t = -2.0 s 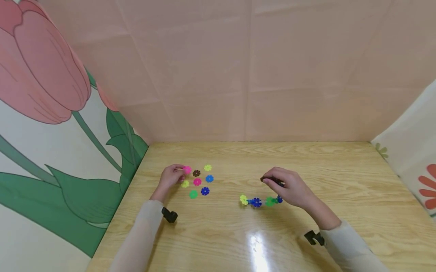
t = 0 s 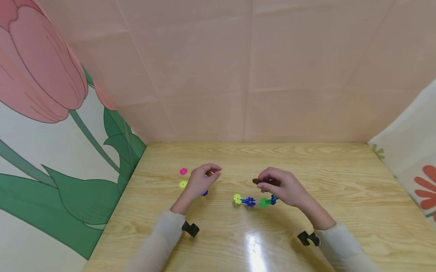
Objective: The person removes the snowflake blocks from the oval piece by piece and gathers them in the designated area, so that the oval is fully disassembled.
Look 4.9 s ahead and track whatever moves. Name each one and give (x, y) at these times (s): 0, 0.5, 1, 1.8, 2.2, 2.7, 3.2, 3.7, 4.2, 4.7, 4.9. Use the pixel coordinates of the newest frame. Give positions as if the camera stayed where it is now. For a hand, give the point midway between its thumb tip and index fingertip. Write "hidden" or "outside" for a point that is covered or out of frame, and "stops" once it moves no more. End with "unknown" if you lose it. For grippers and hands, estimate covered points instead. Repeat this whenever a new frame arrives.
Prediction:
brown snowflake block: (256, 181) (251, 180) (249, 181) (245, 178) (244, 175) (243, 176) (243, 177) (244, 177) (244, 178) stops
purple snowflake block: hidden (259, 184) (257, 185) (254, 181) (252, 179) (252, 180) (252, 180) stops
left hand: (229, 171) (253, 179) (255, 182) (256, 180) (255, 178) (254, 179) (252, 179) (254, 180) stops

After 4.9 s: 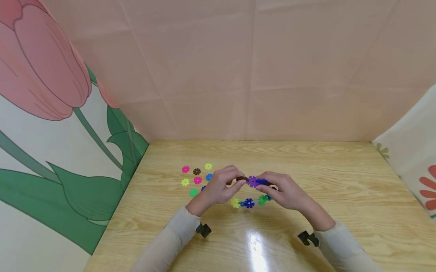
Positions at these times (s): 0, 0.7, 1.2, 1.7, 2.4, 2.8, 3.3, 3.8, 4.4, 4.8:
brown snowflake block: (243, 178) (228, 173) (209, 172) (194, 172) (182, 172) (178, 173) stops
left hand: (254, 182) (235, 173) (214, 171) (199, 171) (187, 171) (184, 171) (182, 172) (181, 170) (201, 163) (224, 165)

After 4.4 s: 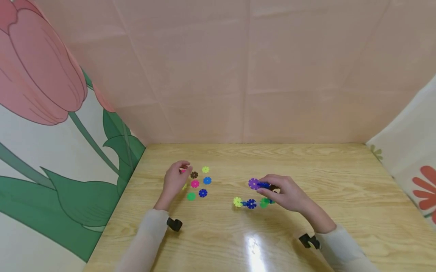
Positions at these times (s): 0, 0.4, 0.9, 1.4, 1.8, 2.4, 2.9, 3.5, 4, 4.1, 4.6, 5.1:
purple snowflake block: (253, 184) (252, 184) (250, 185) (250, 186) (250, 187) (250, 186) (248, 184) (222, 180) (191, 184) (186, 184) (173, 186) (170, 190)
left hand: (199, 166) (221, 168) (245, 176) (259, 184) (259, 185) (259, 184) (257, 183) (230, 177) (197, 181) (193, 182) (179, 185) (177, 187)

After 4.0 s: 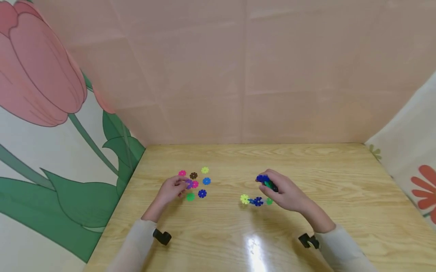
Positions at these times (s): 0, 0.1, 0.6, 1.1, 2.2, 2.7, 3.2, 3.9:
purple snowflake block: (190, 184) (185, 184) (172, 187) (169, 191) hidden (170, 191) stops
dark blue snowflake block: (262, 178) (261, 179) (257, 178) (255, 177) (251, 179) (249, 180) stops
teal snowflake block: (268, 184) (268, 185) (263, 184) (262, 184) (259, 183) (257, 184) stops
left hand: (196, 182) (192, 182) (178, 186) (176, 188) (205, 177) (233, 176) (255, 180) (259, 182)

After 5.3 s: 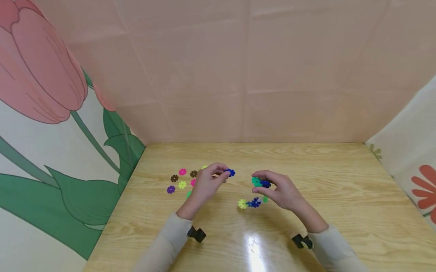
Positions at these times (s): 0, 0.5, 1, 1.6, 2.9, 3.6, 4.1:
multicolored snowflake block chain: (261, 194) (262, 194) (262, 194) (262, 194) (257, 194) (254, 193) (252, 189)
dark blue snowflake block: (230, 173) (206, 178) (185, 187) (179, 194) stops
teal snowflake block: (256, 181) (257, 181) (256, 181) (256, 181) (252, 184) (247, 184) (245, 182)
left hand: (238, 172) (212, 177) (191, 186) (185, 193) (223, 184) (251, 181) (251, 180)

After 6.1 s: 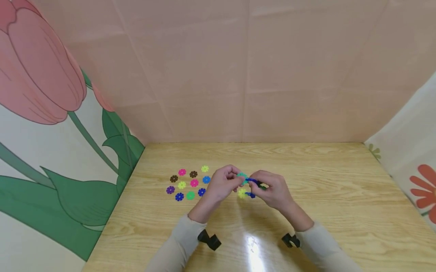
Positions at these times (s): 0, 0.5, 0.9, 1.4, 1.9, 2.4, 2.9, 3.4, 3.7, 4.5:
teal snowflake block: (243, 178) (238, 175) (232, 173) (216, 176) (202, 178) (191, 178) (181, 179) (170, 177) (167, 176) (164, 179)
left hand: (252, 178) (247, 174) (241, 170) (224, 174) (207, 177) (196, 178) (186, 178) (175, 176) (172, 175) (166, 176)
right hand: (258, 185) (261, 183) (266, 180) (267, 177) (266, 174) (265, 174) (267, 175) (268, 177) stops

